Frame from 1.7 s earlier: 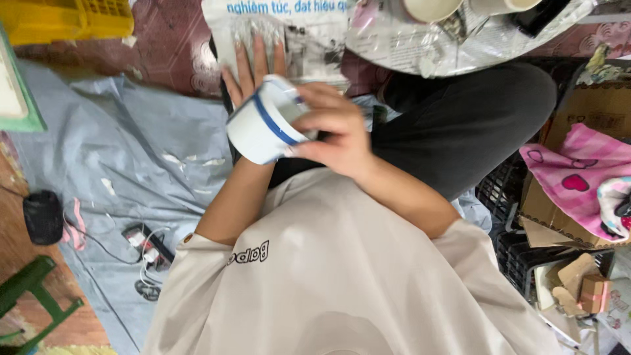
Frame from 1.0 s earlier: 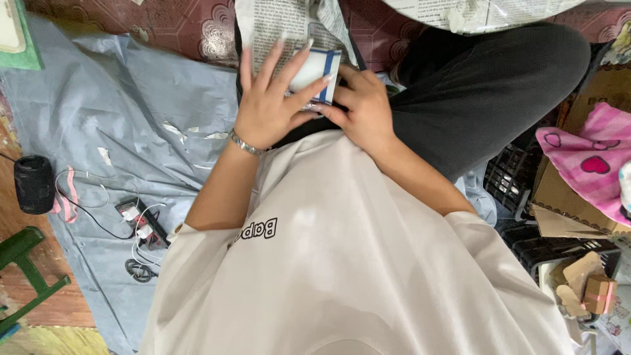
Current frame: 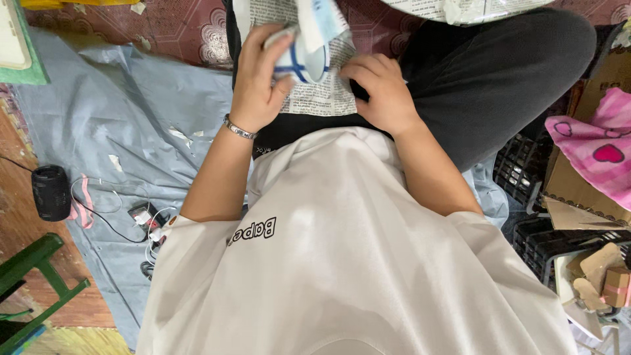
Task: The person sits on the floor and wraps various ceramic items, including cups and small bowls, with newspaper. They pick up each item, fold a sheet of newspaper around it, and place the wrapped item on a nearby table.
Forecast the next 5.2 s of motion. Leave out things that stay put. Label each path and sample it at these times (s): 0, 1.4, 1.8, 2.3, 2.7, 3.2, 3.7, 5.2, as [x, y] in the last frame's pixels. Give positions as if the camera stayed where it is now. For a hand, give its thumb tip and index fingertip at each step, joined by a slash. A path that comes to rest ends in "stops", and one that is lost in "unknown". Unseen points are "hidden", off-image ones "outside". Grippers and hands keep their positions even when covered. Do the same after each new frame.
white cup with blue stripes: [299, 57] [309, 77] [310, 71] [317, 80] [329, 82] hidden hidden hidden
newspaper sheet with light blue patch: [311, 59] [294, 39] [283, 20] [296, 29] [289, 44] [315, 56] [302, 23] [293, 61]
left hand: [299, 78]/[293, 37] [293, 125]/[300, 70] [307, 109]/[303, 47] [312, 108]/[314, 62] [310, 91]/[310, 52] [308, 53]/[308, 32] [317, 92]/[317, 37] [299, 109]/[288, 70]
right hand: [347, 99]/[341, 78] [309, 107]/[308, 86] [323, 92]/[323, 86] [334, 105]/[349, 49] [321, 122]/[328, 93] [315, 94]/[322, 48] [320, 52]/[320, 6] [312, 90]/[292, 38]

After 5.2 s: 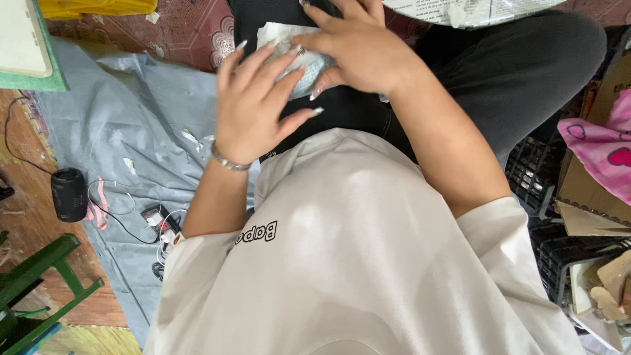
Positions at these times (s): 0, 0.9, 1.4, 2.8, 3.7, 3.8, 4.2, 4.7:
newspaper sheet with light blue patch: [296, 61] [322, 58] [347, 80] [357, 107] [376, 119] [375, 111] [373, 98] [355, 96]
left hand: [302, 110]/[291, 71] [301, 68]/[314, 25] [333, 75]/[331, 38] [363, 146]/[364, 74] [372, 140]/[379, 86] [370, 131]/[376, 73] [371, 114]/[373, 62] [370, 128]/[356, 62]
right hand: [316, 91]/[296, 39] [321, 75]/[320, 24] [358, 46]/[342, 53] [370, 148]/[383, 118] [398, 123]/[413, 103] [389, 115]/[407, 97] [362, 119]/[382, 95] [343, 142]/[358, 100]

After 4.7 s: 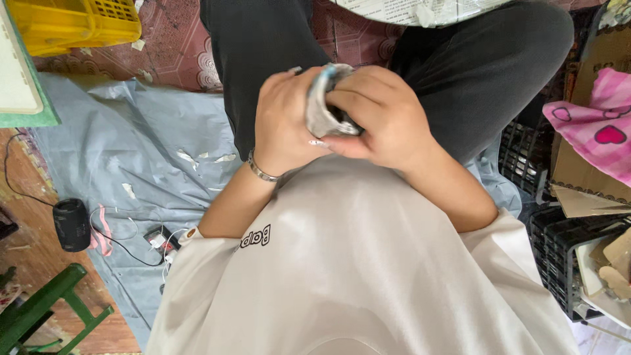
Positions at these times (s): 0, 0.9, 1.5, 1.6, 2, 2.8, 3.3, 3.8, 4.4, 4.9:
newspaper sheet with light blue patch: [328, 101] [343, 117] [332, 121] [328, 118] [326, 104] [276, 98] [283, 97] [275, 98] [277, 100] [279, 101]
left hand: [348, 130]/[325, 70] [357, 134]/[349, 85] [341, 142]/[332, 93] [341, 141]/[331, 99] [332, 148]/[315, 74] [294, 111]/[263, 65] [297, 116]/[280, 69] [297, 113]/[276, 67] [295, 117]/[278, 72] [295, 120]/[281, 72]
right hand: [322, 145]/[330, 104] [325, 158]/[351, 139] [326, 155]/[318, 86] [316, 143]/[308, 85] [338, 99]/[333, 65] [295, 46]/[274, 31] [283, 96]/[258, 58] [302, 106]/[268, 85] [296, 114]/[273, 94] [292, 102]/[266, 97]

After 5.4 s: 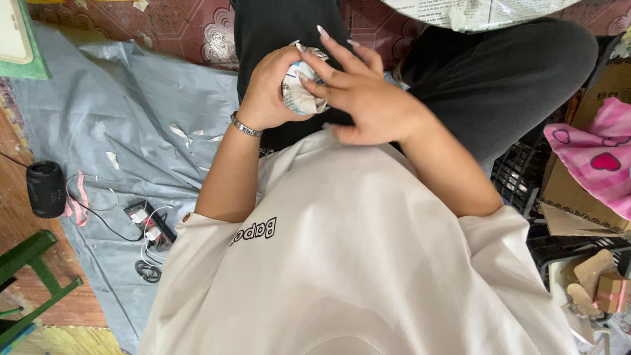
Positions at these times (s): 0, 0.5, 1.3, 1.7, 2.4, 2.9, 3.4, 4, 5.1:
newspaper sheet with light blue patch: [305, 87] [308, 83] [315, 83] [309, 81] [297, 73] [310, 85] [356, 71] [426, 66] [460, 27]
left hand: [318, 105]/[305, 54] [321, 95]/[306, 50] [326, 100]/[315, 60] [323, 97]/[317, 62] [305, 118]/[259, 52] [319, 107]/[305, 47] [373, 82]/[344, 32] [437, 94]/[427, 43] [461, 59]/outside
right hand: [334, 133]/[305, 86] [302, 99]/[304, 83] [324, 68]/[319, 36] [305, 113]/[308, 66] [289, 99]/[275, 70] [308, 97]/[303, 77] [393, 42]/[369, 40] [477, 36]/outside outside

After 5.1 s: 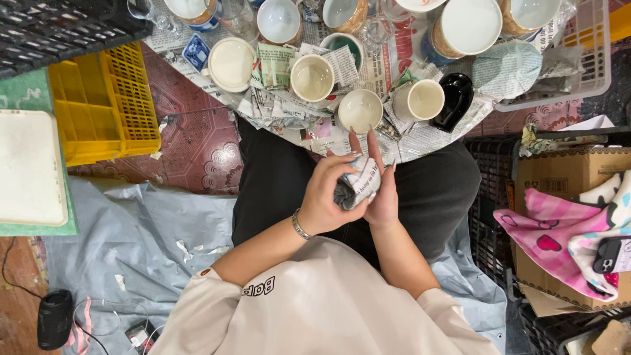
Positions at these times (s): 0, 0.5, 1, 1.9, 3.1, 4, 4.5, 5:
newspaper sheet with light blue patch: [356, 182] [359, 169] [417, 69] [413, 49] [392, 43] stops
left hand: [365, 198]/[352, 169] [368, 180]/[352, 151] [413, 88]/[437, 42] [422, 67]/[416, 21] [301, 42]/[295, 17] [202, 26]/[195, 13] [213, 22]/[207, 9] [218, 16]/[215, 2]
right hand: [396, 163]/[370, 130] [369, 195]/[363, 170] [420, 152]/[414, 138] [431, 147]/[435, 137] [443, 143]/[448, 134] unknown

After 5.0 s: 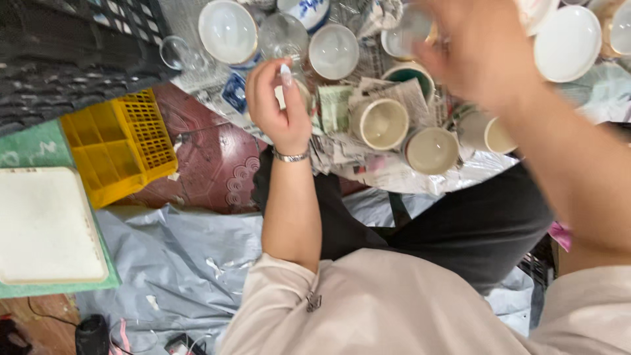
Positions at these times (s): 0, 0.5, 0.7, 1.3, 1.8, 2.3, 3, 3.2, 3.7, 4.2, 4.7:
cream ribbed mug: [381, 122] [368, 109] [389, 99] [415, 93] [364, 123] [362, 176] hidden hidden hidden hidden hidden
newspaper piece with dark photo: [402, 97] [402, 97] [346, 95] [334, 76] [295, 122] [364, 219] [372, 252] [366, 264] [376, 256] [389, 233] [389, 251]
left hand: [288, 77]/[285, 62] [339, 120]/[330, 105] [349, 123]/[332, 102] [326, 108]/[318, 112] [281, 152]/[294, 156] [353, 250]/[351, 248] [356, 277]/[359, 275] [366, 284]/[358, 286] [376, 288]/[350, 289] [398, 346]/[403, 323] [375, 319]/[376, 315]

